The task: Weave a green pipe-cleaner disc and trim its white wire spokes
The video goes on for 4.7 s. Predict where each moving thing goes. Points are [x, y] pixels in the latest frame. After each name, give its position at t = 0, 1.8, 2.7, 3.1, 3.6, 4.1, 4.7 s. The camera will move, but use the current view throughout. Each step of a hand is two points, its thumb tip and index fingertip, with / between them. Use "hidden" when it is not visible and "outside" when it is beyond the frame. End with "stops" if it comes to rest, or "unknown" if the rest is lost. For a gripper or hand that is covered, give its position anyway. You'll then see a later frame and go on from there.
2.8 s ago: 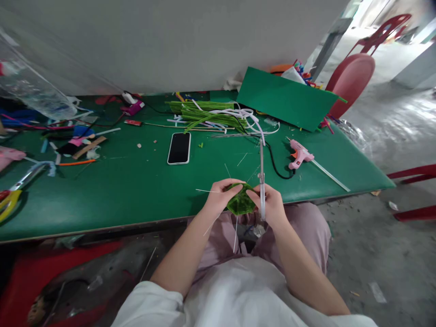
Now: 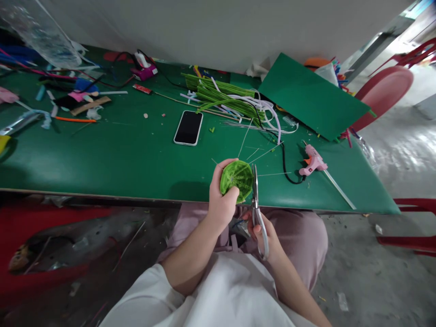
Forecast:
green woven pipe-cleaner disc with white wire spokes: [237, 181] [236, 180] [238, 170] [236, 160] stops
large silver scissors: hidden [255, 205] [261, 196] [260, 183] stops
left hand: [236, 190]/[237, 163] [235, 188]/[236, 164] [239, 177]/[240, 156] [239, 168]/[234, 145] [235, 167]/[230, 143] [235, 167]/[231, 144] [236, 167]/[232, 146]

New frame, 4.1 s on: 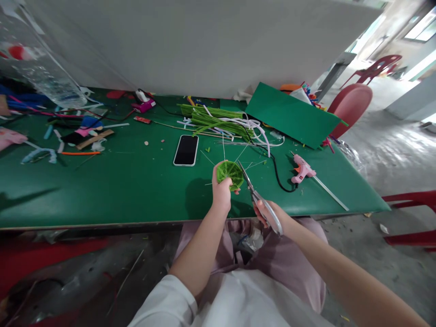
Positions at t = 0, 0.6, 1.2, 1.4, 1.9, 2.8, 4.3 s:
green woven pipe-cleaner disc with white wire spokes: [230, 176] [230, 176] [231, 174] [233, 174] [232, 172] [207, 179] [223, 188]
left hand: [232, 183]/[226, 162] [233, 183]/[228, 164] [235, 180]/[229, 164] [236, 181]/[231, 164] [234, 180]/[229, 160] [213, 186]/[212, 179] [228, 188]/[225, 185]
right hand: [256, 200]/[257, 214] [250, 199]/[260, 217] [252, 199]/[261, 212] [255, 196]/[254, 212] [262, 201]/[250, 210] [258, 193]/[255, 186] [262, 176]/[262, 185]

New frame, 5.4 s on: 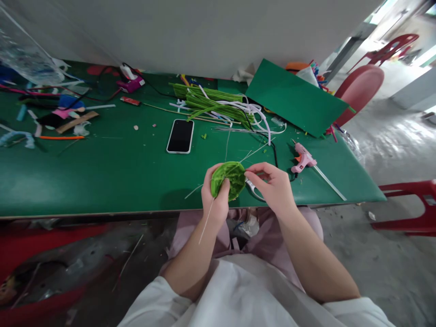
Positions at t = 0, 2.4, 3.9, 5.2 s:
green woven pipe-cleaner disc with white wire spokes: [228, 181] [245, 165] [218, 174] [224, 178]
large silver scissors: [251, 185] [251, 185] [250, 180] [253, 205]
left hand: [229, 178]/[222, 167] [285, 310]/[298, 300] [221, 173]/[216, 169] [221, 178]/[215, 162]
right hand: [246, 173]/[246, 173] [256, 173]/[259, 175] [257, 192]/[256, 178] [249, 226]/[249, 216]

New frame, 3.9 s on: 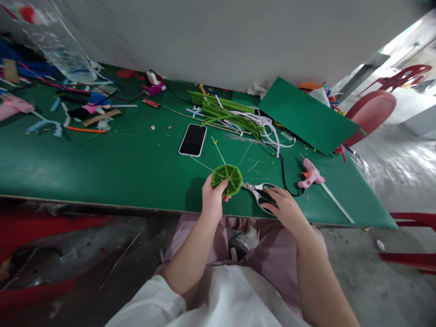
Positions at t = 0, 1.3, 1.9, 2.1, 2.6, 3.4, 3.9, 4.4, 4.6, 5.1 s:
green woven pipe-cleaner disc with white wire spokes: [227, 180] [233, 185] [237, 186] [238, 186] stops
large silver scissors: [257, 190] [258, 215] [255, 216] [255, 217] [255, 215] [254, 215] [253, 215] stops
left hand: [230, 179]/[225, 174] [231, 184]/[226, 168] [236, 186]/[232, 171] [237, 186]/[233, 171] [238, 187]/[235, 171] [238, 187]/[236, 171] [238, 188]/[239, 173] [235, 188]/[236, 172] stops
right hand: [263, 203]/[263, 188] [252, 236]/[253, 227] [251, 234]/[247, 227] [252, 234]/[247, 228] [252, 235]/[246, 228] [249, 231]/[246, 231] [244, 220]/[249, 234] [242, 219]/[247, 233] stops

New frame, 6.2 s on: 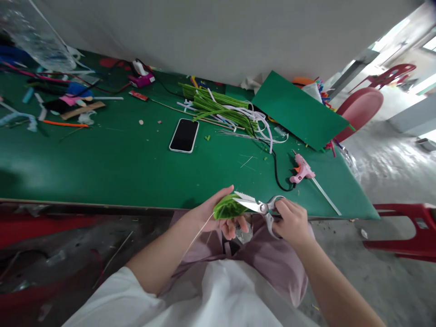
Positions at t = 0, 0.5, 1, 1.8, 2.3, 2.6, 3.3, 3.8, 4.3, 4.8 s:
green woven pipe-cleaner disc with white wire spokes: [230, 207] [216, 205] [206, 174] [207, 159] [231, 182] [231, 182] [231, 183] [229, 187] stops
large silver scissors: [264, 208] [270, 204] [293, 212] [251, 225] [252, 218] [249, 217] stops
left hand: [232, 186]/[251, 210] [220, 180]/[228, 183] [189, 158]/[191, 155] [199, 161]/[202, 157] [226, 191]/[222, 186] [228, 191]/[223, 187] [228, 192]/[223, 188] [219, 182]/[223, 178] [219, 180]/[223, 179] [222, 182]/[225, 181]
right hand: [275, 213]/[277, 218] [267, 209]/[274, 200] [296, 241]/[273, 228] [254, 246]/[240, 248] [251, 240]/[240, 232] [248, 237]/[243, 238] [243, 230]/[245, 239] [239, 226]/[249, 240] [244, 229]/[243, 237] [247, 229]/[243, 236]

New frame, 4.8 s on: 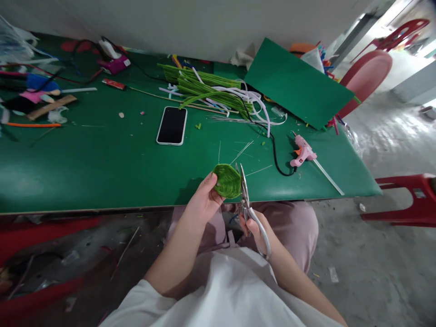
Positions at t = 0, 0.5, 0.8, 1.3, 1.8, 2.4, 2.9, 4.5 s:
green woven pipe-cleaner disc with white wire spokes: [227, 181] [226, 181] [225, 181] [225, 182] [225, 182] [225, 182] [226, 179] [209, 153]
left hand: [217, 174]/[220, 172] [215, 173]/[219, 172] [214, 174]/[218, 171] [213, 174]/[217, 172] [213, 174]/[217, 172] [213, 174]/[218, 172] [217, 174]/[219, 170] [192, 148]/[197, 146]
right hand: [246, 221]/[244, 227] [252, 225]/[242, 228] [255, 228]/[241, 229] [258, 231]/[241, 231] [255, 229]/[241, 230] [255, 228]/[242, 229] [242, 214]/[250, 227] unknown

